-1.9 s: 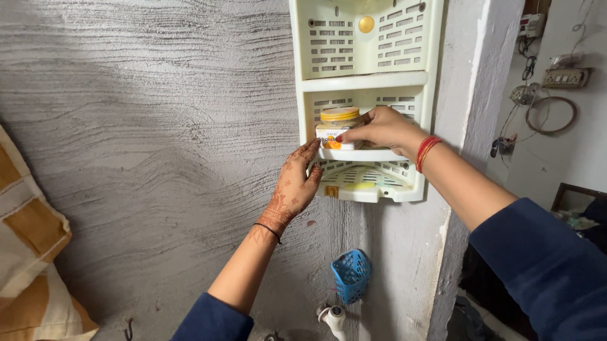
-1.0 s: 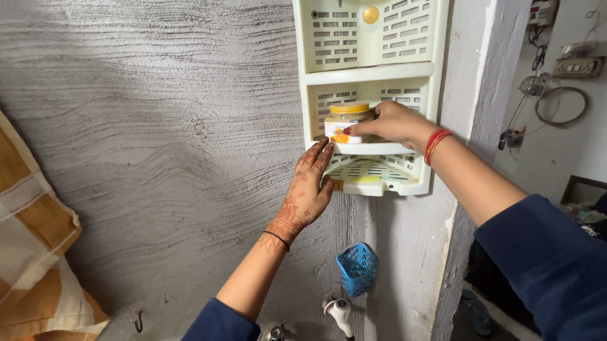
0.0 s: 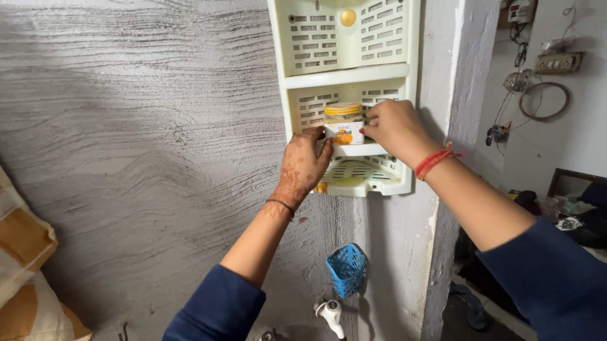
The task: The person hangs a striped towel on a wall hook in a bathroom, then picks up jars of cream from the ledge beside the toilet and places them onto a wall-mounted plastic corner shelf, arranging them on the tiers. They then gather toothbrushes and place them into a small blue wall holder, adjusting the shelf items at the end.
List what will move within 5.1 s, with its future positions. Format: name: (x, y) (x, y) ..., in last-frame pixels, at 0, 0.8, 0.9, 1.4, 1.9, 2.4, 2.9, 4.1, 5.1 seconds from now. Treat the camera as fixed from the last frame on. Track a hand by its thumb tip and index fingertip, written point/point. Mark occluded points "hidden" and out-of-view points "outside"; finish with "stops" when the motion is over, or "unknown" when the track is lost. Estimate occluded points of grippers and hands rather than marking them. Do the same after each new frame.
yellow-lidded orange scrub jar: (343, 125) (336, 127) (335, 126) (332, 126) (327, 127) (342, 126) (347, 125) (362, 124) (359, 126)
left hand: (330, 142)/(324, 131) (315, 154)/(308, 130) (312, 158)/(306, 133) (304, 168)/(299, 143) (306, 177)/(303, 152) (317, 143)/(310, 123) (334, 132)/(330, 118) (348, 130)/(341, 131) (331, 142)/(336, 130)
right hand: (363, 130)/(368, 119) (345, 138)/(361, 109) (342, 138)/(360, 113) (328, 139)/(356, 134) (319, 136)/(347, 126) (363, 130)/(363, 119) (391, 156)/(372, 133) (405, 149)/(387, 130) (395, 149)/(385, 140)

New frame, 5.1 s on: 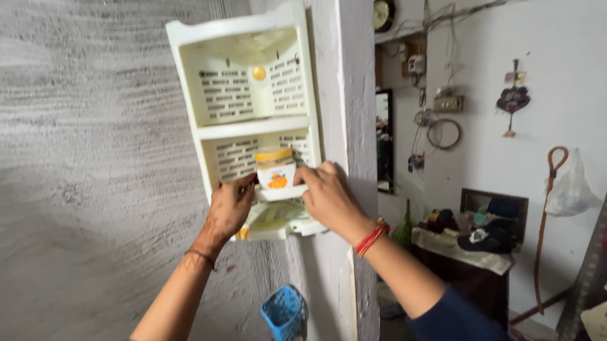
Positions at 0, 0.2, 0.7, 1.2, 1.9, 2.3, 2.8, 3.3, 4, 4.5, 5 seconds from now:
left hand: (250, 186)/(256, 174) (251, 187)/(255, 177) (252, 187)/(255, 177) (252, 189)/(255, 179) (252, 190)/(255, 180) (255, 189)/(257, 178) (254, 190)/(257, 181) (251, 192)/(251, 176) (226, 214)/(211, 185) (71, 295)/(32, 260) outside
right hand: (308, 189)/(299, 182) (306, 187)/(296, 177) (306, 189)/(297, 180) (302, 188)/(296, 173) (298, 189)/(298, 171) (300, 189)/(299, 172) (299, 190)/(299, 172) (299, 187)/(300, 171) (278, 201)/(275, 170) (118, 276)/(119, 228) outside

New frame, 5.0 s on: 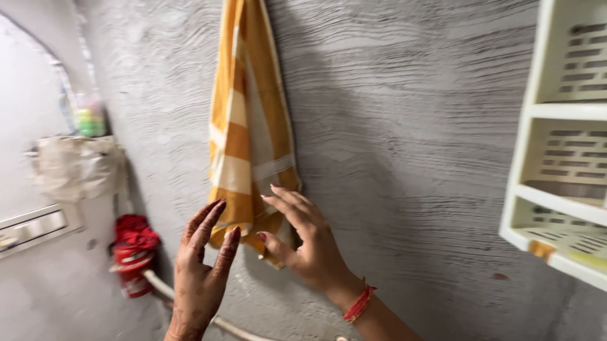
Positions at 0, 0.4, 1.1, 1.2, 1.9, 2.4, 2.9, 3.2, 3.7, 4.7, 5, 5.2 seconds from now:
left hand: (237, 234)/(222, 202) (147, 273)/(126, 238) outside outside unknown
right hand: (262, 236)/(267, 197) (176, 278)/(179, 228) outside outside outside outside outside outside outside outside outside outside

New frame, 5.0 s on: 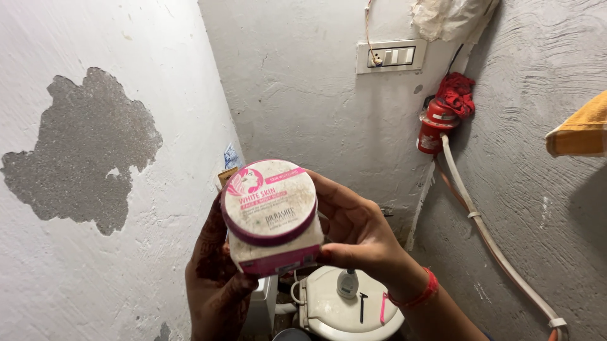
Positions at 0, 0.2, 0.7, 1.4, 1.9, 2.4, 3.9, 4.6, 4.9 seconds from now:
pink-lidded scrub jar: (272, 218) (277, 218) (271, 208) (329, 180) (507, 149) outside hidden hidden hidden
left hand: (250, 273)/(224, 196) (248, 269)/(230, 201) (231, 244)/(256, 216) (290, 190)/(311, 183) (450, 149)/(466, 138) (561, 168)/(595, 160) outside unknown
right hand: (323, 254)/(304, 174) (327, 262)/(309, 170) (300, 262)/(315, 170) (359, 194)/(350, 165) (547, 179)/(541, 142) outside unknown

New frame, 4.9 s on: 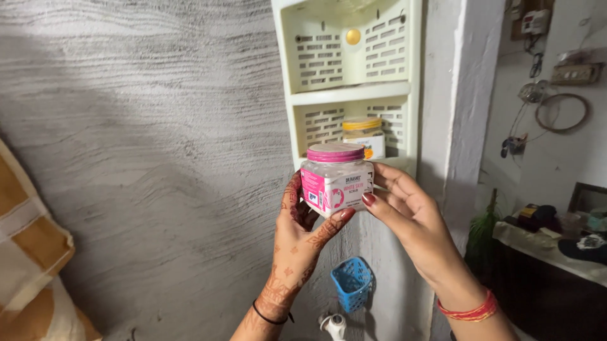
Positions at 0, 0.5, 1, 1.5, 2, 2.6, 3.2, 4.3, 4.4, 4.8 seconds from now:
pink-lidded scrub jar: (336, 180) (354, 95) (357, 57) (358, 57) (356, 63) (356, 71) (363, 67) stops
left hand: (347, 215)/(312, 165) (346, 120)/(327, 86) (352, 71)/(346, 68) (352, 71)/(349, 66) (348, 73)/(347, 74) (349, 82)/(333, 68) (356, 82)/(347, 84) (347, 74)/(339, 69) (346, 75)/(339, 68) (341, 73)/(339, 68)
right hand: (371, 200)/(368, 166) (385, 118)/(386, 81) (382, 63)/(384, 36) (375, 62)/(375, 40) (375, 68)/(378, 52) (373, 80)/(374, 65) (379, 74)/(384, 59) (387, 76)/(392, 61) stops

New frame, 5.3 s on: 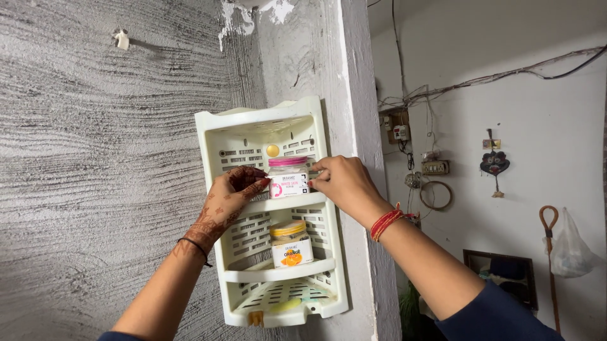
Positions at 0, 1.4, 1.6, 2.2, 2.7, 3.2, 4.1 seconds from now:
left hand: (266, 184)/(265, 179) outside outside unknown
right hand: (312, 183)/(314, 169) outside/(252, 325) outside unknown

